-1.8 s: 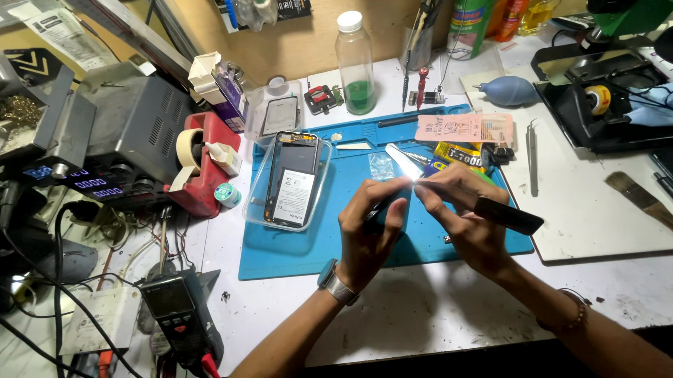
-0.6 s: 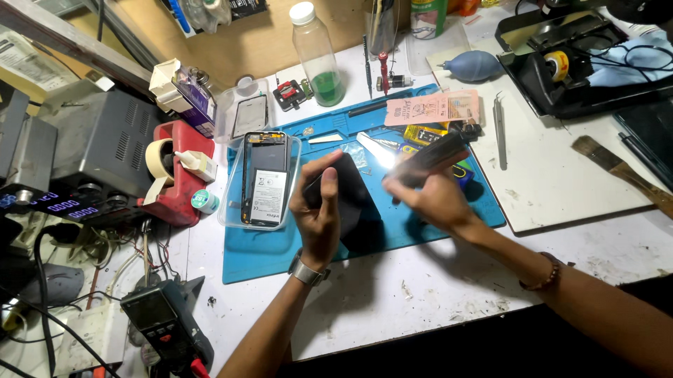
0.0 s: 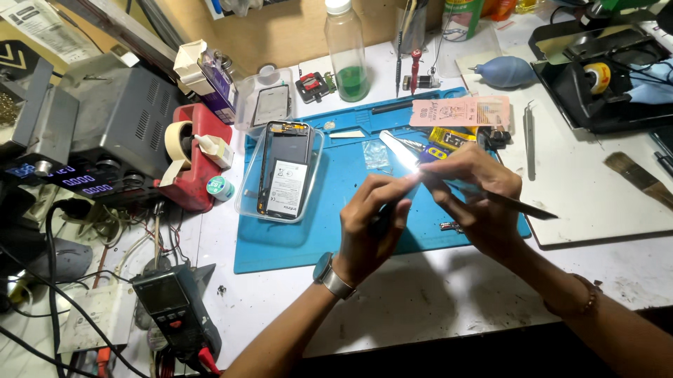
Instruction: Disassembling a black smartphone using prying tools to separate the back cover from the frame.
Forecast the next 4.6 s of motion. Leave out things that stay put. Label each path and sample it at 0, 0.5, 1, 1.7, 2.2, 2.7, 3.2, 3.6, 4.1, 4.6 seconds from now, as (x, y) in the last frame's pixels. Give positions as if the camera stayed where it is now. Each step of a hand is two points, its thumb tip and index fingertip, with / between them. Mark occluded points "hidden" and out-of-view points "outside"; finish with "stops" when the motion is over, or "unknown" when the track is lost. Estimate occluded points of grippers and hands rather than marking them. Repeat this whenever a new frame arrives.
black smartphone: (387, 212) (394, 204) (393, 202) (395, 204) (389, 206) (389, 202) (387, 205) (377, 193) (369, 186) (364, 190)
thin metal pry tool with orange and black handle: (492, 196) (493, 205) (501, 194) (493, 204) (476, 202) (477, 202) (486, 199) (467, 165) (452, 162) (432, 178)
left hand: (406, 198)/(415, 176) (407, 201)/(407, 171) (408, 199)/(408, 167) (422, 206)/(415, 174) (417, 204)/(406, 173) (412, 204)/(410, 180) (405, 220)/(409, 183) (395, 191)/(393, 166) (379, 176)/(379, 157) (360, 163)/(355, 142)
right hand: (426, 181)/(430, 170) (430, 184)/(432, 172) (433, 188)/(439, 177) (426, 184)/(434, 174) (418, 177)/(421, 172) (420, 179)/(423, 179) (425, 187)/(421, 178) (406, 166)/(403, 156) (393, 159)/(391, 156) (380, 174)/(383, 170)

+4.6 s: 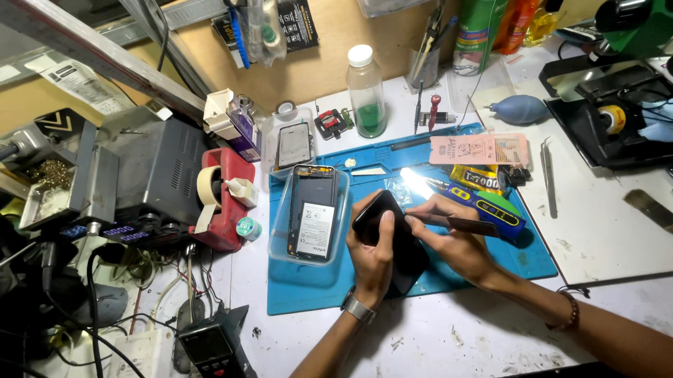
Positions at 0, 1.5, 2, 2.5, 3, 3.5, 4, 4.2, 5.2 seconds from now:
black smartphone: (391, 237) (401, 228) (403, 228) (407, 233) (399, 227) (388, 227) (394, 225) (398, 225) (407, 231)
thin metal pry tool with orange and black handle: (454, 223) (484, 208) (485, 214) (489, 212) (470, 211) (443, 210) (442, 214) (452, 199) (493, 213)
left hand: (386, 212)/(380, 191) (402, 216)/(390, 188) (414, 228)/(405, 199) (420, 229)/(413, 201) (408, 219)/(397, 192) (381, 205)/(362, 180) (393, 207)/(374, 179) (399, 209)/(381, 180) (422, 231)/(411, 199)
right hand: (404, 218)/(406, 213) (427, 206)/(423, 202) (424, 205)/(428, 199) (430, 202)/(432, 193) (421, 208)/(425, 206) (419, 232)/(417, 231) (418, 243)/(431, 248) (426, 218)/(438, 226) (433, 203)/(434, 191)

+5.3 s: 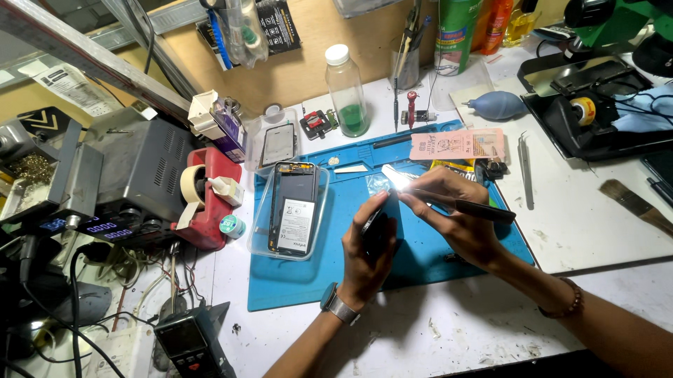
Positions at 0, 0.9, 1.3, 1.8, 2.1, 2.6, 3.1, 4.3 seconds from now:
thin metal pry tool with orange and black handle: (461, 206) (436, 202) (424, 208) (417, 216) (458, 174) (456, 199) (462, 203) (462, 213)
left hand: (393, 226)/(381, 195) (382, 218)/(361, 183) (373, 208)/(348, 181) (378, 207)/(357, 176) (378, 205)/(358, 174) (391, 224)/(373, 194) (393, 226)/(380, 195) (397, 226)/(387, 193)
right hand: (403, 197)/(404, 185) (397, 207)/(393, 211) (399, 232)/(403, 229) (399, 241)/(414, 242) (405, 191)/(402, 184) (404, 203)/(398, 188) (410, 201)/(408, 190) (413, 205)/(411, 197)

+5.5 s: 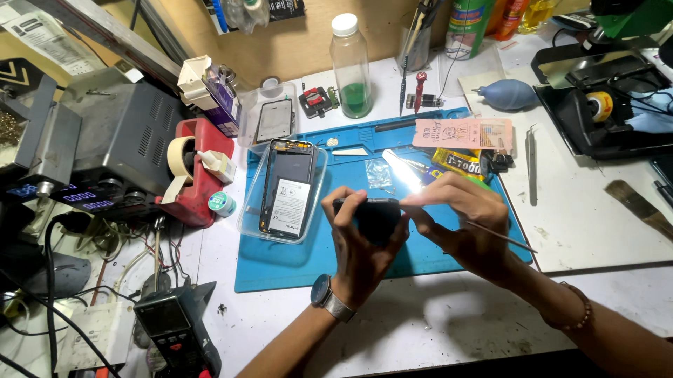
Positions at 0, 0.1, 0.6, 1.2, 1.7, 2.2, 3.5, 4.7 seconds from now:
thin metal pry tool with orange and black handle: (471, 224) (471, 224) (474, 229) (465, 247) (474, 230) (470, 241) stops
left hand: (409, 219)/(362, 197) (409, 221)/(365, 197) (407, 215)/(365, 193) (406, 219)/(377, 195) (403, 219)/(374, 201) (403, 217)/(392, 194) (407, 225)/(383, 225) (408, 220)/(380, 235)
right hand: (403, 213)/(404, 204) (404, 209)/(405, 205) (407, 209)/(410, 202) (399, 211)/(410, 209) (401, 215)/(402, 213) (400, 222)/(402, 215) (407, 228)/(399, 221) (410, 230)/(398, 218)

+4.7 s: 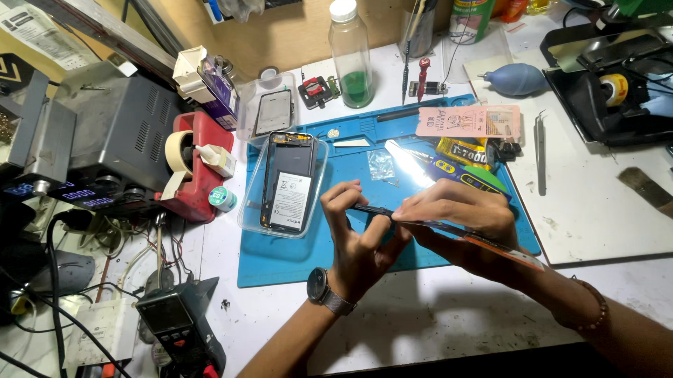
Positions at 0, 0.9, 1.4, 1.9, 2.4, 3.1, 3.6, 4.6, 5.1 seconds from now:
black smartphone: (379, 216) (372, 216) (375, 218) (375, 219) (373, 218) (370, 220) (373, 217) (375, 226) (373, 229)
thin metal pry tool with orange and black handle: (471, 237) (435, 283) (436, 285) (432, 287) (430, 288) (429, 284) (446, 273) (460, 269) (462, 273)
left hand: (408, 215)/(380, 230) (402, 221)/(383, 222) (385, 223)/(383, 224) (386, 223)/(383, 224) (382, 224)/(382, 225) (384, 225)/(380, 225) (398, 223)/(384, 220) (397, 228)/(366, 233) (390, 230)/(364, 239)
right hand: (410, 226)/(398, 213) (391, 231)/(400, 237) (397, 246)/(408, 240) (407, 250)/(407, 239) (418, 251)/(406, 239) (401, 245)/(397, 238) (399, 239)/(405, 233) (407, 235)/(408, 238) (407, 252)/(406, 242)

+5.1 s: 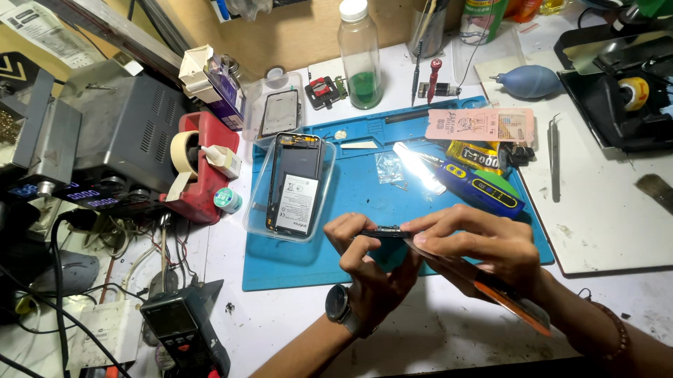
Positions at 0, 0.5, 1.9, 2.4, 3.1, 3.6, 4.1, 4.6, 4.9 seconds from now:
black smartphone: (385, 236) (384, 234) (393, 226) (386, 222) (394, 222) (396, 226) (393, 228) (390, 233) (384, 233)
thin metal pry tool with orange and black handle: (478, 285) (475, 285) (469, 277) (481, 278) (476, 253) (479, 254) (479, 254) (480, 247) (480, 240)
left hand: (402, 237)/(375, 247) (404, 236)/(396, 244) (413, 227)/(397, 203) (408, 215)/(396, 194) (395, 218)/(402, 203) (395, 217)/(402, 205) (396, 225)/(401, 206) (388, 207)/(401, 206) (383, 200)/(399, 199)
right hand: (419, 261)/(419, 250) (427, 256)/(424, 251) (425, 239)/(430, 227) (432, 220)/(428, 221) (423, 216)/(432, 212) (422, 215)/(431, 211) (422, 217)/(433, 213) (420, 212)/(425, 208) (420, 209)/(424, 207)

